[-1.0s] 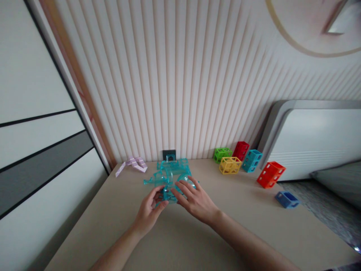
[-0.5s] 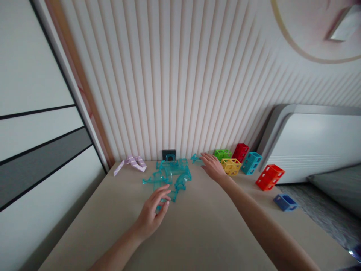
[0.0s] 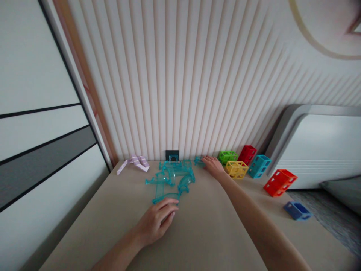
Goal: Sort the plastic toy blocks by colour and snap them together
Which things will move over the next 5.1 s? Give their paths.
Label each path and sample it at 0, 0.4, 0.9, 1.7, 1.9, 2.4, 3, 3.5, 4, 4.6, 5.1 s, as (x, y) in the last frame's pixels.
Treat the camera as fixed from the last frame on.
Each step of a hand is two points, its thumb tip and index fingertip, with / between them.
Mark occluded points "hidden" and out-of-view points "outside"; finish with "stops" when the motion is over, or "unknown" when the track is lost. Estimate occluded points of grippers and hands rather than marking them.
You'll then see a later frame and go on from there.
clear teal track piece: (179, 165) (179, 165) (179, 165) (180, 167) (181, 164) (186, 162) (185, 159) stops
curved clear teal track: (184, 185) (184, 185) (184, 185) (184, 185) (184, 185) (184, 185) (184, 185) (188, 206) (192, 203) (191, 196) (189, 191)
left hand: (172, 213)/(179, 211) (173, 215)/(181, 214) (173, 215)/(180, 213) (170, 209)/(177, 205) (171, 209)/(177, 205) (170, 210)/(176, 206) (170, 209)/(175, 206) (172, 207)/(165, 182) (164, 200)/(163, 187) (163, 194)/(160, 183) (162, 194)/(159, 183)
right hand: (206, 166)/(201, 161) (206, 164)/(200, 161) (193, 164)/(188, 159) (187, 171)/(184, 171) (190, 170)/(187, 170) (195, 167)/(193, 166) (199, 160)/(197, 163) (192, 187)/(187, 190) (195, 189)/(191, 189) (190, 207)/(185, 197) (193, 196)/(189, 190)

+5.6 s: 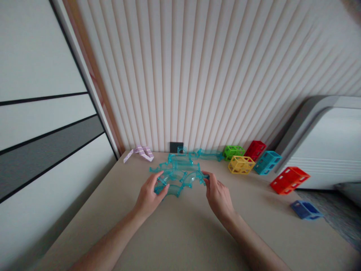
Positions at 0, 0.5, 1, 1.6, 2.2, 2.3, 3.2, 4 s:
curved clear teal track: (195, 178) (207, 173) (203, 176) (183, 194) (185, 189) (188, 186) (186, 191) (181, 180)
curved clear teal track: (170, 187) (174, 185) (176, 185) (174, 193) (176, 194) (176, 193) (175, 190) (169, 190)
left hand: (166, 184)/(164, 173) (170, 189)/(170, 177) (172, 191)/(173, 179) (179, 199)/(179, 186) (178, 200)/(180, 189) (177, 199)/(180, 186) (179, 198)/(178, 183) (173, 188)/(167, 180)
right hand: (206, 178)/(203, 175) (216, 168)/(212, 172) (209, 180)/(207, 173) (179, 205)/(175, 187) (187, 196)/(182, 182) (189, 193)/(186, 178) (184, 198)/(181, 182) (190, 187)/(195, 171)

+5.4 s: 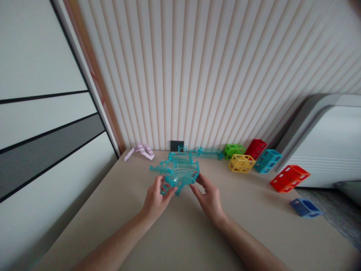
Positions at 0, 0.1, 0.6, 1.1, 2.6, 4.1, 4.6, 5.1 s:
curved clear teal track: (183, 176) (183, 176) (184, 179) (183, 179) (183, 178) (192, 172) (214, 157) (212, 160)
left hand: (174, 186)/(168, 179) (174, 186)/(168, 178) (167, 182)/(168, 182) (168, 183)/(169, 185) (168, 181)/(170, 183) (167, 181)/(168, 179) (168, 183)/(170, 179) (169, 184)/(171, 180)
right hand: (191, 184)/(193, 173) (191, 184)/(194, 172) (192, 184)/(193, 172) (194, 183)/(192, 172) (193, 182)/(193, 172) (199, 177)/(199, 168) (219, 163)/(221, 161) (219, 165)/(220, 164)

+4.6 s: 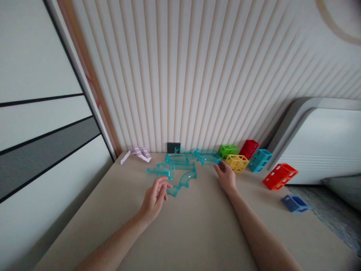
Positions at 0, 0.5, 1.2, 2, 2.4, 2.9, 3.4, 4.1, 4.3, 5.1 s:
curved clear teal track: (171, 190) (171, 190) (171, 190) (171, 190) (171, 190) (171, 190) (168, 190) (174, 191) (174, 189) (177, 186)
left hand: (165, 185)/(167, 180) (166, 186)/(168, 181) (165, 186)/(169, 181) (166, 187)/(170, 182) (166, 188)/(170, 183) (161, 180)/(163, 177) (166, 193)/(168, 185) (170, 198)/(168, 189) (170, 198)/(168, 189) (169, 193)/(169, 182)
right hand: (215, 164)/(216, 162) (214, 166)/(216, 164) (215, 169)/(217, 167) (216, 170)/(219, 167) (215, 170)/(219, 166) (210, 168)/(210, 161) (179, 193)/(176, 184) (188, 190)/(184, 187) (187, 191)/(184, 188) (191, 190)/(184, 181)

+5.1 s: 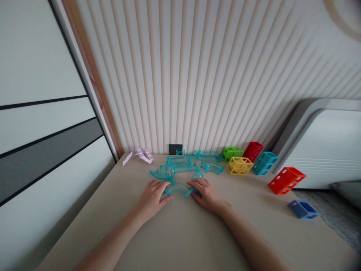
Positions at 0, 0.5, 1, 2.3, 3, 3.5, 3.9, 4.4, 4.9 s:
curved clear teal track: (179, 188) (181, 184) (209, 160) (213, 160) stops
left hand: (171, 195)/(171, 184) (174, 195)/(172, 182) (173, 191)/(176, 177) (175, 203)/(180, 201) (175, 202)/(182, 196) stops
right hand: (193, 193)/(186, 183) (189, 195)/(188, 176) (212, 169)/(216, 161) (219, 166)/(223, 160) (219, 167)/(224, 161) (218, 167)/(225, 161) (218, 167)/(220, 164) (218, 167)/(220, 164) (216, 170)/(221, 163)

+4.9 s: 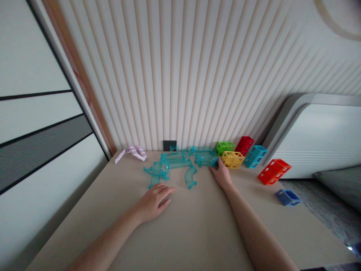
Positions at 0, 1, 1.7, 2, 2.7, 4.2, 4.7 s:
left hand: (168, 199)/(176, 190) (168, 200)/(176, 191) (168, 200)/(176, 192) (167, 200)/(176, 192) (168, 201)/(175, 195) (151, 178)/(156, 174) (163, 190)/(170, 183)
right hand: (210, 165)/(215, 158) (226, 161)/(236, 154) (227, 161)/(235, 154) (231, 153)/(233, 149) (218, 146)/(219, 144) (184, 186)/(183, 177) (190, 183)/(186, 176)

